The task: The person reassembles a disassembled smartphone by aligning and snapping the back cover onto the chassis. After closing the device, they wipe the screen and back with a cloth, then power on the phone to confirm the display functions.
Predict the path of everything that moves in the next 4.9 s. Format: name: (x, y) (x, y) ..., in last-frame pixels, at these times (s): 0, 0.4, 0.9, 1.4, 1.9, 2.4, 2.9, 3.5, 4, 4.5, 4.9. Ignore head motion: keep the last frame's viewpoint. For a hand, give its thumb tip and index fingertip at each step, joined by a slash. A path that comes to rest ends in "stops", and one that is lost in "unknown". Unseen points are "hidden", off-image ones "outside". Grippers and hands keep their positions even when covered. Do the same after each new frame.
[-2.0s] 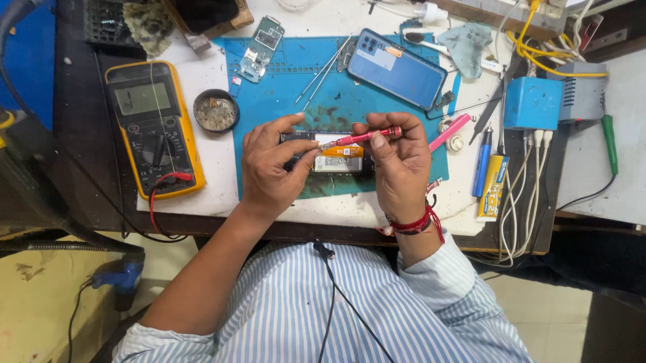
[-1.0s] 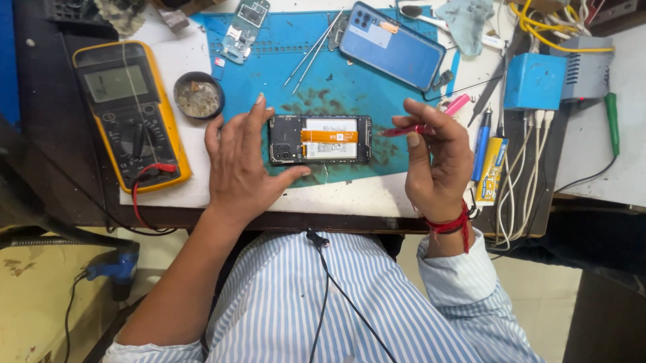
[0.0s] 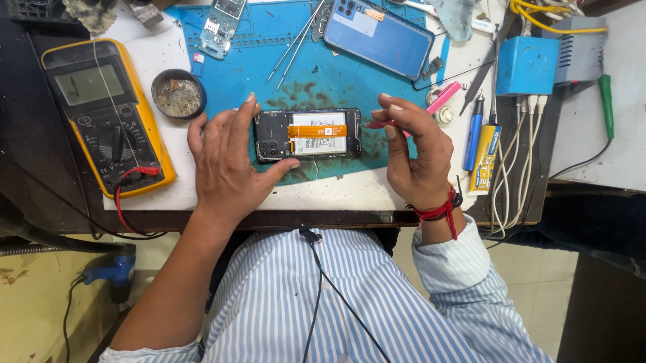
red precision screwdriver: (383, 123) (369, 126) (374, 123) (371, 121) (388, 105) outside (308, 48) (349, 96) (352, 108) (380, 148) (365, 153)
left hand: (299, 168)/(249, 99) (297, 168)/(249, 99) (298, 169)/(250, 100) (296, 168)/(253, 103) (301, 166)/(258, 102) (302, 163)/(262, 100) (272, 129)/(243, 99) (297, 126)/(294, 115) (309, 130)/(307, 115) (328, 166)/(323, 148) (327, 166)/(324, 148)
right hand: (390, 123)/(393, 106) (376, 119)/(405, 127) (377, 124)/(402, 116) (372, 111)/(409, 121) (369, 107)/(390, 102) outside (320, 36)/(329, 0) (361, 104)/(373, 67) (354, 115)/(376, 81) (381, 153)/(381, 132) (365, 155)/(373, 139)

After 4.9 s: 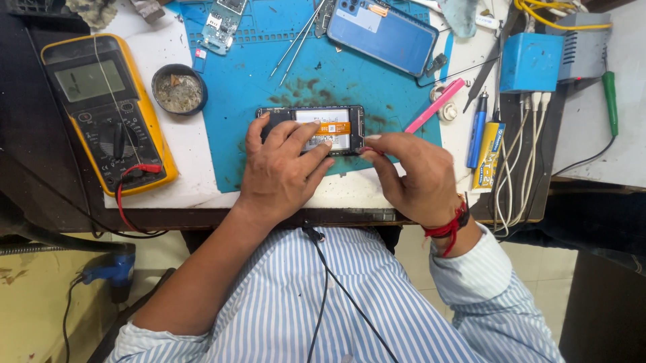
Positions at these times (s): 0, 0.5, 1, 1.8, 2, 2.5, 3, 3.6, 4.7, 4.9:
red precision screwdriver: (367, 150) (370, 150) (364, 151) hidden hidden hidden (398, 101) (388, 103) stops
blue phone back cover: (383, 35) (383, 35) (383, 35) (383, 35) (383, 35) (383, 35) (383, 35) (407, 16) (317, 123) (316, 154)
left hand: (329, 163)/(326, 146) (328, 161)/(325, 146) (329, 161)/(326, 145) (328, 161)/(325, 145) (328, 161)/(325, 145) (325, 160)/(324, 144) (328, 162)/(326, 136) (293, 163)/(263, 108) (247, 116)/(250, 84) (284, 165)/(267, 121)
right hand: (368, 153)/(376, 136) (367, 157)/(381, 153) (368, 154)/(397, 154) (363, 153)/(392, 152) (365, 148)/(397, 150) (360, 154)/(388, 153) (409, 104)/(412, 96) (440, 39)/(440, 36) (335, 177)/(342, 103) (333, 176)/(341, 140)

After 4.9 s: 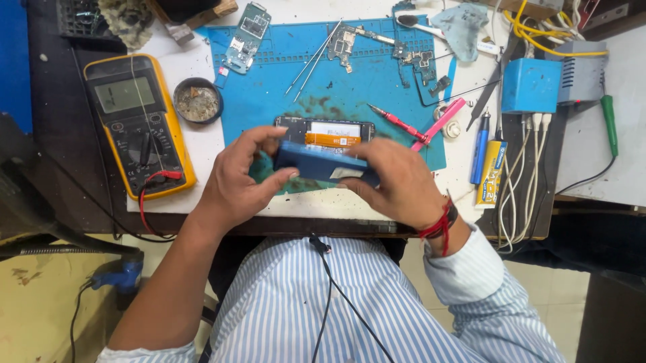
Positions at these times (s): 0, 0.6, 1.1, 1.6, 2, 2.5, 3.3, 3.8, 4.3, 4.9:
blue phone back cover: (325, 164) (333, 182) (333, 182) (331, 179) (328, 180) (334, 183) (337, 186) (337, 186) (340, 186) (342, 184)
metal tweezers: (315, 59) (311, 61) (345, 68) (368, 139) (357, 153) (359, 130) (350, 117) (349, 116) (351, 117) (351, 122)
left hand: (293, 177)/(279, 134) (290, 190)/(285, 177) (293, 191)/(288, 176) (290, 188)/(286, 175) (289, 187)/(286, 175) (294, 193)/(292, 176) (299, 186)/(302, 163) (295, 186)/(303, 165) (298, 188)/(301, 164) (315, 191)/(303, 164)
right hand: (340, 189)/(348, 154) (299, 54)/(341, 74) (328, 80)/(342, 71) (342, 156)/(335, 141) (339, 168)/(334, 155) (342, 140)/(338, 138) (331, 131)/(329, 133) stops

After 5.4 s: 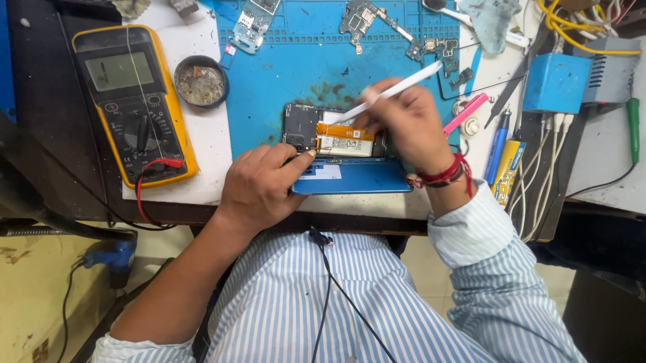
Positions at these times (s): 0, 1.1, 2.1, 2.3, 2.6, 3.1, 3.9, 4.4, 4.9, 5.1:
black smartphone body: (334, 132) (334, 132) (329, 135) (329, 148) (330, 164) (328, 152) (330, 147) (339, 140) (354, 137) (357, 146)
blue phone back cover: (351, 176) (342, 175) (329, 132) (329, 146) (330, 162) (329, 145) (330, 145) (339, 137) (354, 133) (357, 140)
metal tweezers: (388, 93) (416, 46) stops
left hand: (315, 188)/(311, 155) (303, 184)/(306, 155) (307, 169)/(303, 111) (307, 179)/(306, 122) (303, 193)/(300, 143) (304, 163)/(316, 134) (318, 156)/(325, 138) (320, 149)/(325, 132) (328, 149)/(333, 128) (339, 169)/(336, 124)
right hand: (372, 97)/(363, 102) (388, 101)/(398, 102) (343, 173)/(353, 126) (346, 177)/(350, 136) (344, 197)/(347, 152) (350, 158)/(353, 133) (343, 153)/(341, 136) (375, 144)/(358, 126) (382, 147)/(391, 110) (373, 162)/(377, 138)

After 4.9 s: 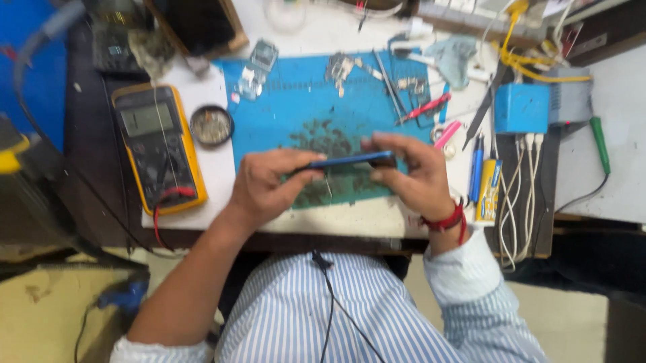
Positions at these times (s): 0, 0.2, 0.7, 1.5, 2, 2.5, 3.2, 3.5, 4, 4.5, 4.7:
black smartphone body: (343, 163) (344, 169) (336, 185) (310, 172) (321, 172) (329, 164) (340, 183) (336, 189) (333, 196) (325, 193) (322, 190)
blue phone back cover: (343, 159) (345, 164) (335, 183) (310, 169) (321, 169) (329, 161) (352, 160) (344, 162) (338, 152) (327, 145) (324, 142)
left hand: (321, 175)/(324, 156) (330, 191)/(325, 152) (325, 194)/(333, 175) (298, 190)/(287, 153) (297, 178)/(300, 165) (295, 173)/(293, 160) (323, 188)/(330, 167) (322, 193)/(327, 170) (318, 195)/(326, 175) (312, 189)/(319, 173) (309, 187)/(316, 170)
right hand: (369, 171)/(374, 138) (361, 184)/(362, 162) (345, 192)/(343, 170) (332, 177)/(321, 157) (348, 173)/(342, 155) (352, 169)/(358, 146) (344, 178)/(351, 150) (351, 184)/(354, 155) (350, 183)/(362, 141) (393, 126)/(391, 122) (372, 146)/(381, 123)

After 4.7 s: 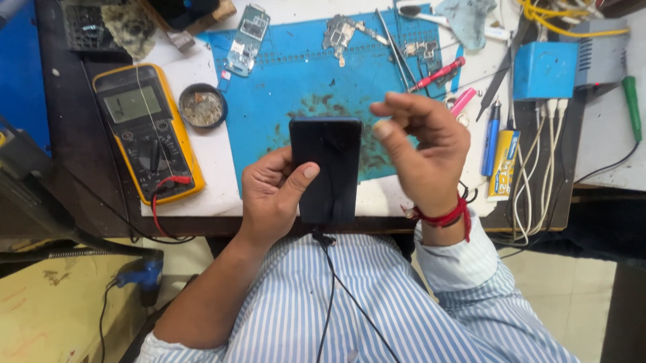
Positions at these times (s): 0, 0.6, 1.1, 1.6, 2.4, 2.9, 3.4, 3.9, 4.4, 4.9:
black smartphone body: (326, 170) (321, 169) (317, 159) (305, 163) (307, 155) (303, 158) stops
left hand: (313, 169)/(319, 151) (304, 161)/(314, 146) (300, 153)/(306, 141) (248, 118)/(333, 140) (259, 111)/(329, 122) (248, 113)/(318, 122) stops
right hand: (378, 122)/(388, 96) (392, 86)/(399, 78) (375, 112)/(376, 116) (343, 185)/(331, 170) (330, 235)/(340, 195) (341, 235)/(342, 197) unknown

